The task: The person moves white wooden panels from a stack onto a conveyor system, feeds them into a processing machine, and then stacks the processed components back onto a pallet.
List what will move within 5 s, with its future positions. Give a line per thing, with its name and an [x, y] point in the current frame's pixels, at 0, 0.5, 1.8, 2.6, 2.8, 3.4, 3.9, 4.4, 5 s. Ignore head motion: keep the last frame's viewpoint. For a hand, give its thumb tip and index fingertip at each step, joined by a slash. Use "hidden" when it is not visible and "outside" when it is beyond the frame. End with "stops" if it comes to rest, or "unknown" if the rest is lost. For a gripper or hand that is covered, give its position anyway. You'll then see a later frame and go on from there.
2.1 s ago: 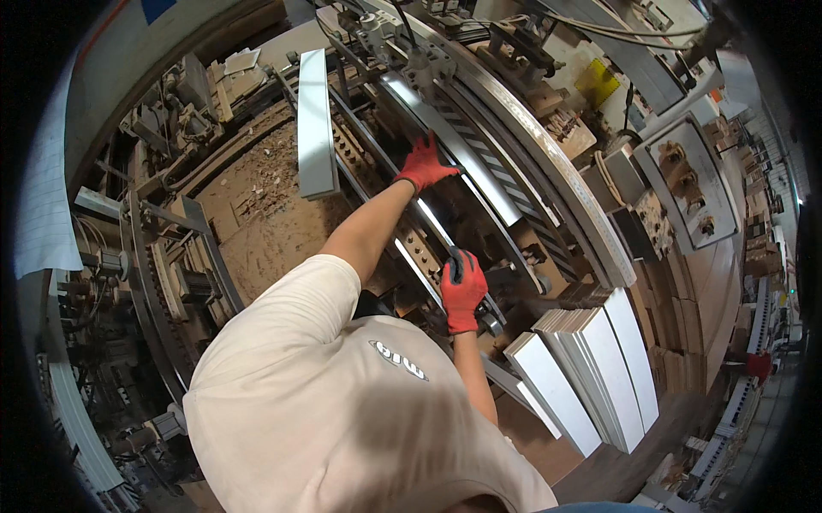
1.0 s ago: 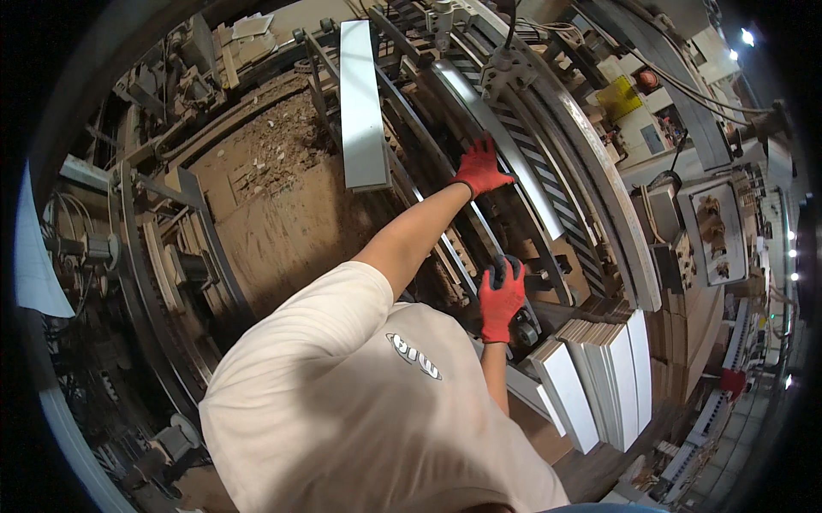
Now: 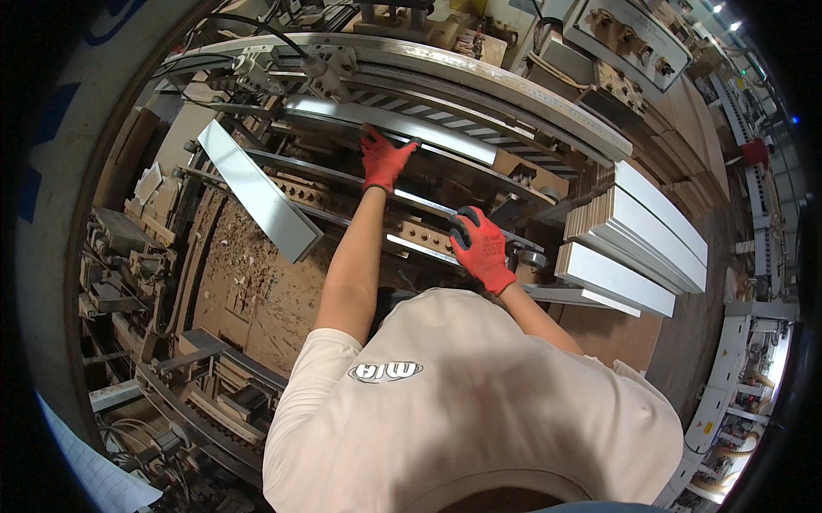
long white wooden panel: [392, 122] [393, 123] [390, 122] [406, 200] [385, 199] [386, 145] [285, 191] [257, 182] [248, 183]
left hand: [416, 144]/[361, 125] [416, 144]/[361, 125] [377, 125]/[354, 132] [365, 198]/[367, 200] [362, 211]/[359, 206] [462, 241]/[451, 227] [275, 183]/[254, 185] [246, 180]/[240, 178] [237, 181]/[232, 179]
right hand: [453, 237]/[458, 218] [474, 197]/[479, 184] [476, 170]/[481, 161] [534, 252]/[523, 238] [530, 255]/[521, 239] [537, 277]/[530, 258] [487, 287]/[471, 268] [493, 281]/[482, 266] [596, 284]/[606, 260]

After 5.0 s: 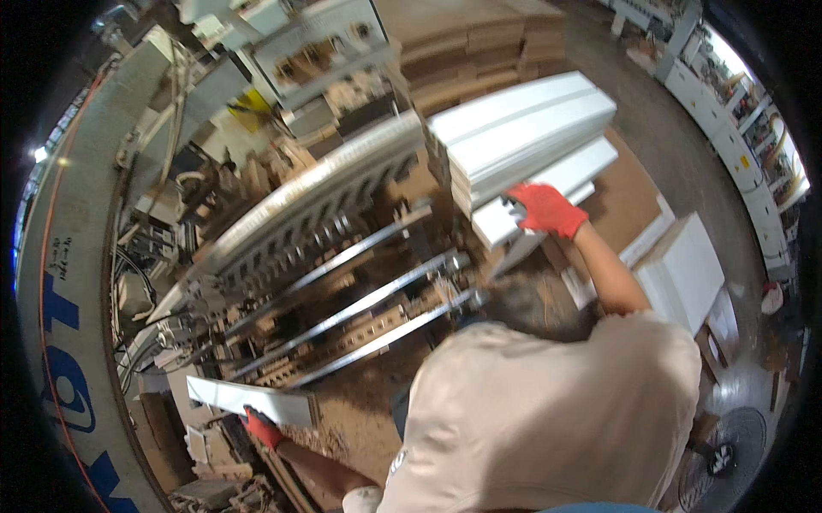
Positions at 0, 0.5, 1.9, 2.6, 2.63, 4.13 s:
long white wooden panel: [546, 190] [545, 190] [290, 285] [286, 270] [282, 283] [282, 289]
left hand: [243, 405]/[240, 405] [289, 346]/[268, 344] [272, 295]/[262, 316] [270, 285]/[259, 296] [276, 291]/[261, 302] [288, 300]/[258, 311]
right hand: [522, 220]/[509, 196] [543, 217]/[521, 193] [380, 222]/[380, 218] [365, 216]/[370, 218] [361, 222]/[365, 223] [396, 318]/[375, 297]

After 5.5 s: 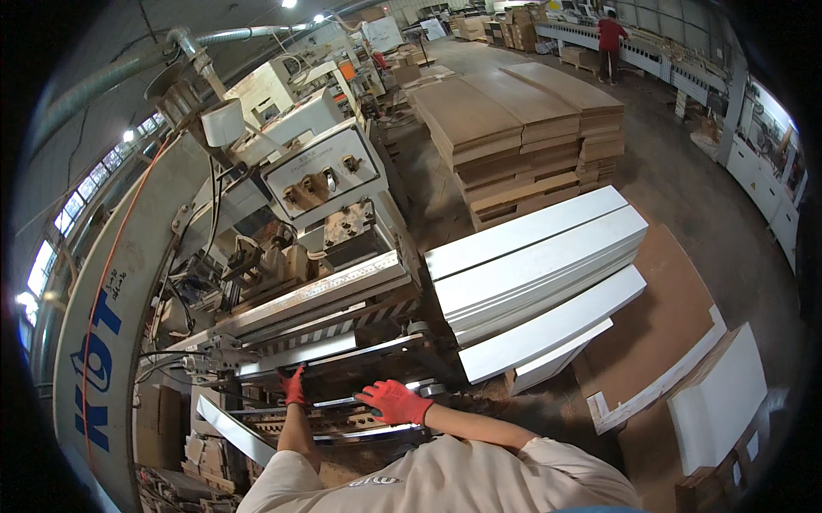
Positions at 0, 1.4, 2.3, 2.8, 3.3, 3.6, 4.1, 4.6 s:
long white wooden panel: [299, 355] [303, 351] [296, 351] [272, 432] [239, 432] stops
long white wooden panel: [546, 256] [546, 256] [546, 256] [546, 256] [546, 256] [546, 256] [535, 261] [437, 350]
left hand: [303, 365]/[276, 366] [313, 359]/[279, 365] [309, 359]/[292, 361] [286, 445]/[276, 448] [247, 451]/[247, 454] [244, 447]/[238, 451] [293, 398]/[267, 387] [421, 416]/[423, 386]
right hand: [375, 417]/[358, 394] [357, 371]/[356, 348] [345, 370]/[345, 352] [392, 397]/[384, 380] [402, 407]/[390, 388] [477, 387]/[460, 362] [563, 281]/[547, 245] [490, 362]/[459, 327]

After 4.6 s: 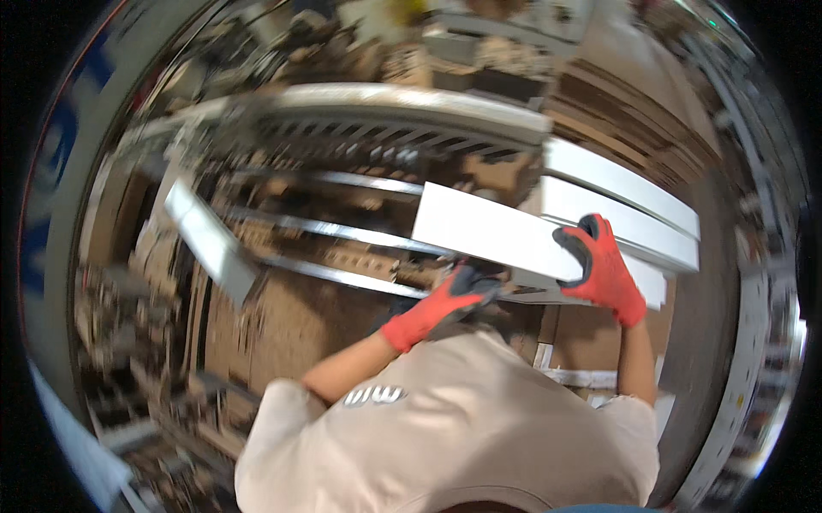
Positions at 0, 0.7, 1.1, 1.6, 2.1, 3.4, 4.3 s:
long white wooden panel: [527, 241] [359, 179] [351, 151] [335, 150] [337, 157] [331, 162] [334, 167]
left hand: [476, 300]/[485, 266] [314, 166]/[296, 182] [334, 155]/[299, 159] [332, 163]/[298, 156] [348, 173]/[304, 162] [329, 176]/[292, 163] [335, 181]/[297, 171]
right hand: [565, 284]/[564, 234] [458, 212]/[466, 193] [449, 166]/[454, 164] [430, 167]/[436, 173] [402, 224]/[403, 201] [381, 271]/[380, 241] [384, 272]/[379, 244]

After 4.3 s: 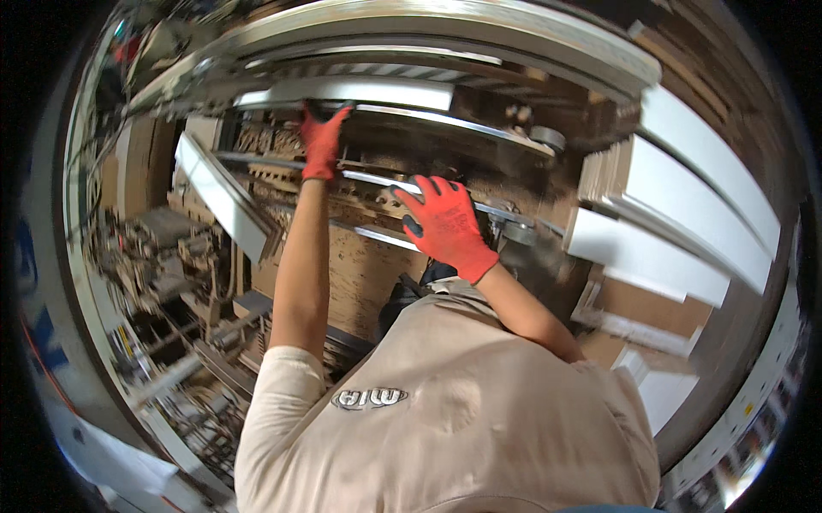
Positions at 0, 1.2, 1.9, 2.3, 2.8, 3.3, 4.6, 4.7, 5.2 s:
long white wooden panel: [347, 91] [341, 78] [343, 77] [334, 73] [295, 180] [213, 203] [219, 196] stops
long white wooden panel: [651, 256] [651, 256] [651, 256] [651, 256] [651, 256] [651, 256] [647, 265] [632, 264] [391, 190]
left hand: [349, 107]/[305, 100] [369, 92]/[314, 88] [362, 97]/[307, 91] [354, 93]/[316, 92] [321, 205]/[306, 196] [226, 215]/[222, 211] [403, 254]/[413, 198] [435, 285]/[451, 221] [346, 170]/[356, 182]
right hand: [409, 225]/[403, 191] [421, 209]/[414, 177] [418, 151]/[431, 115] [414, 120]/[422, 97] [468, 205]/[470, 175] [460, 211]/[459, 186] [645, 282]/[649, 245] [625, 287]/[638, 247] [499, 243]/[506, 204]

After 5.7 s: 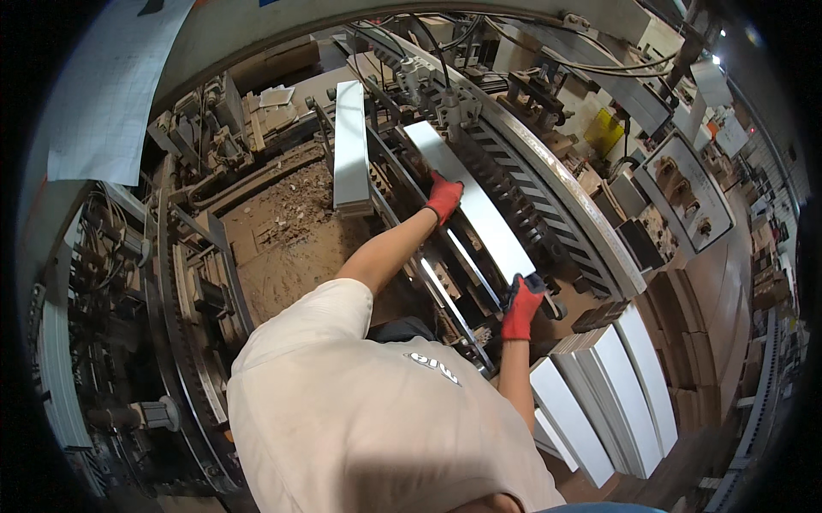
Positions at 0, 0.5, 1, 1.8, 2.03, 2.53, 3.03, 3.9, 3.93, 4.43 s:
long white wooden panel: [473, 203] [488, 183] [480, 178] [485, 182] [475, 178] [481, 180] [483, 184] [477, 187] [474, 186] [472, 178]
left hand: [468, 181]/[446, 172] [483, 184]/[458, 165] [488, 209]/[465, 176] [498, 208]/[475, 178] [491, 208]/[466, 175] [490, 209]/[464, 171] [490, 209]/[463, 171] [474, 207]/[459, 197] [471, 203]/[458, 189] [476, 192]/[462, 169]
right hand: [523, 278]/[531, 279] [531, 257]/[539, 250] [523, 257]/[535, 247] [470, 284]/[484, 265] [464, 285]/[478, 265] [465, 287]/[478, 267] [464, 286]/[477, 266] [451, 286]/[462, 271] [447, 285]/[460, 266] [446, 277]/[461, 256]

